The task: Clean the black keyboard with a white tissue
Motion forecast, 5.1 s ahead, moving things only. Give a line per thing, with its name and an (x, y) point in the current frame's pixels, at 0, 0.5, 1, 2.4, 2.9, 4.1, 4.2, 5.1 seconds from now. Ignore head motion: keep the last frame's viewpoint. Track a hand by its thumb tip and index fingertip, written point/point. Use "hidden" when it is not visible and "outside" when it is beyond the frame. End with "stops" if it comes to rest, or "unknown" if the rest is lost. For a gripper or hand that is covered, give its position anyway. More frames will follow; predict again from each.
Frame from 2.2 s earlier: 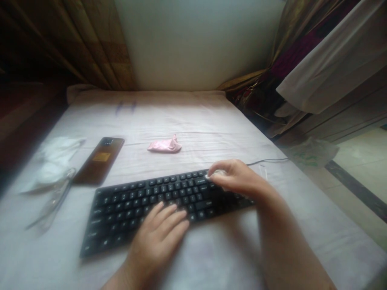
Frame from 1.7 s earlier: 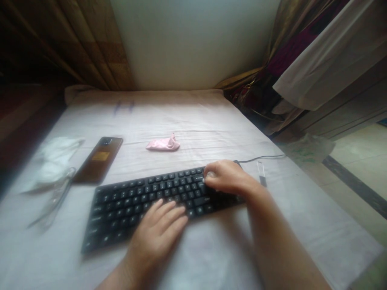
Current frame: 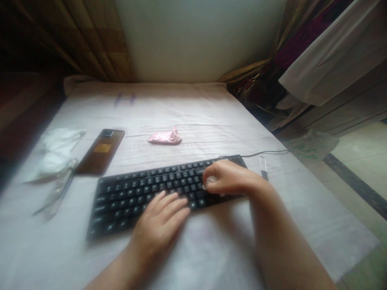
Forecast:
small white tissue wad: (210, 180) (203, 179) (204, 185) (198, 188) (206, 185) (180, 225) (177, 224) (210, 196)
left hand: (178, 218)/(188, 212) (179, 218)/(189, 211) (179, 219)/(188, 211) (179, 219)/(189, 211) (178, 219)/(189, 212) (172, 223)/(178, 225) (172, 224)/(175, 228) (145, 223)/(149, 217)
right hand: (213, 187)/(207, 191) (205, 184)/(197, 187) (207, 191)/(199, 195) (200, 193)/(192, 198) (209, 190)/(202, 195) (179, 231)/(175, 224) (176, 231)/(175, 225) (214, 196)/(210, 199)

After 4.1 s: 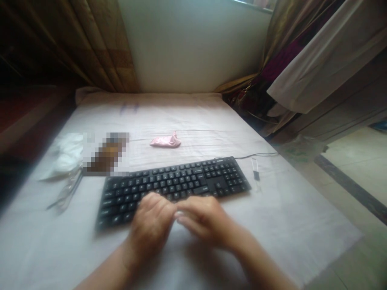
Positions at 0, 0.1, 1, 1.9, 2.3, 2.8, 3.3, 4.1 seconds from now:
small white tissue wad: (179, 214) (176, 214) (205, 191) (203, 205) (197, 201) (194, 208) (196, 183) (189, 199)
left hand: (172, 213)/(177, 215) (172, 214)/(175, 217) (148, 215)/(151, 209) (131, 207)/(136, 199) (106, 203)/(109, 193) (106, 199)/(108, 192) (102, 198)/(105, 190) (102, 198)/(105, 191)
right hand: (178, 218)/(174, 214) (175, 218)/(175, 216) (209, 191)/(205, 193) (201, 203)/(196, 206) (194, 199)/(190, 200) (192, 205)/(187, 209) (188, 185)/(189, 191) (188, 199)/(186, 205)

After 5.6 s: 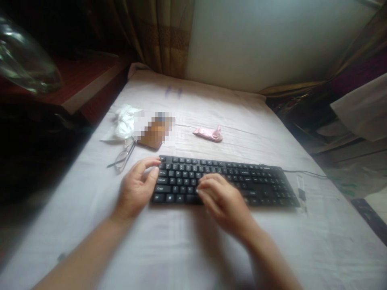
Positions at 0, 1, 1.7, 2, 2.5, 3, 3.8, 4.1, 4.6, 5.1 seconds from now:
black keyboard: (221, 182) (218, 182) (228, 184) stops
small white tissue wad: (200, 190) (188, 201) (192, 200) (183, 201) (169, 199) (171, 204) hidden hidden hidden hidden
left hand: (157, 168)/(159, 165) (157, 169)/(159, 165) (161, 173)/(165, 169) (163, 174)/(167, 170) (158, 172)/(166, 170) (153, 164)/(158, 163) (134, 155)/(143, 157) (137, 156)/(145, 157) (130, 155)/(144, 156) (113, 154)/(139, 154)
right hand: (203, 190)/(199, 195) (189, 195)/(187, 204) (196, 201)/(193, 207) (188, 201)/(184, 208) (174, 200)/(169, 205) (176, 202)/(174, 209) (161, 180)/(164, 185) (164, 197)/(163, 202) (159, 185)/(163, 189) (157, 170)/(158, 176)

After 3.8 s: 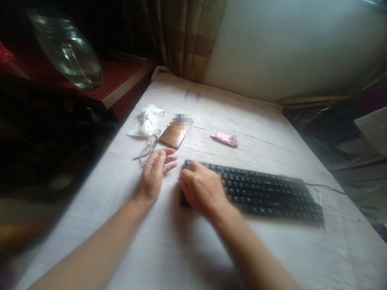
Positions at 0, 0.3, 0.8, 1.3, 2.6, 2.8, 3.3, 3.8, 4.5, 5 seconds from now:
black keyboard: (248, 190) (248, 190) (248, 190) (248, 190) (258, 193) (260, 193) (256, 192) (256, 191) (238, 186) (235, 194)
left hand: (166, 150)/(170, 153) (167, 151)/(171, 153) (162, 149)/(169, 152) (149, 147)/(166, 150) (192, 174)/(190, 160) (193, 174)/(189, 160) (192, 174)/(187, 159) (191, 173)/(186, 158) (190, 170)/(183, 159) (187, 167)/(181, 158)
right hand: (183, 176)/(184, 182) (185, 192)/(183, 197) (182, 181)/(184, 185) (180, 166)/(178, 172) (236, 213)/(228, 219) (251, 215)/(243, 219) (289, 219)/(287, 217) (331, 215)/(329, 213) (306, 177)/(299, 186) (320, 213)/(310, 217)

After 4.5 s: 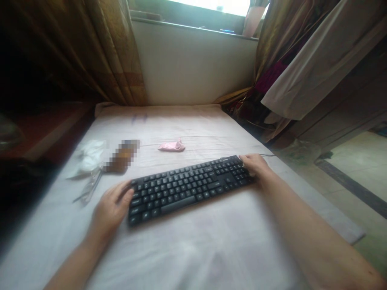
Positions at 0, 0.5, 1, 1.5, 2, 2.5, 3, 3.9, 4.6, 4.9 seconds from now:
black keyboard: (192, 186) (189, 195) (189, 193) (188, 196) (187, 196) (188, 197) (183, 198) (186, 200) stops
small white tissue wad: hidden hidden (247, 164) hidden hidden hidden hidden (122, 187) (126, 220) (127, 214)
left hand: (131, 192)/(130, 183) (127, 190)/(128, 182) (126, 190)/(128, 182) (125, 190)/(128, 183) (118, 188)/(125, 184) (115, 189)/(122, 189) (112, 189)/(122, 190) (110, 188)/(120, 186) (120, 192)/(132, 183) (117, 190)/(131, 186)
right hand: (239, 157)/(239, 165) (252, 182)/(249, 187) (248, 165)/(243, 164) (231, 166)/(227, 169) (228, 168)/(225, 172) (202, 171)/(199, 172) (159, 176)/(155, 177) (129, 191)/(125, 193) (132, 222)/(127, 228) (135, 216)/(127, 220)

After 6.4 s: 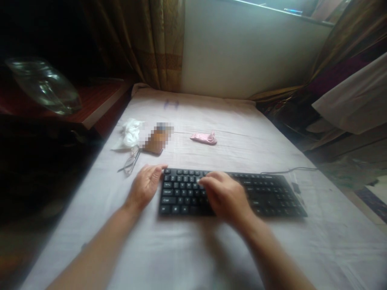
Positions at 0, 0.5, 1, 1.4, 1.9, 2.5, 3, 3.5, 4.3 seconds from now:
small white tissue wad: (199, 181) (197, 179) (232, 179) (226, 198) (224, 201) (221, 202) (223, 205) (221, 211) (256, 184)
left hand: (161, 168)/(167, 168) (161, 169)/(166, 168) (160, 169)/(164, 166) (210, 203)/(215, 188) (213, 198)/(212, 199) (210, 209)/(218, 204) (214, 204)/(211, 209) (216, 209)/(209, 224) (207, 213)/(214, 195)
right hand: (206, 184)/(199, 184) (204, 181)/(196, 180) (238, 183)/(230, 181) (231, 197)/(228, 198) (227, 209)/(222, 198) (230, 204)/(224, 198) (222, 209)/(220, 207) (226, 213)/(223, 217) (259, 187)/(253, 187)

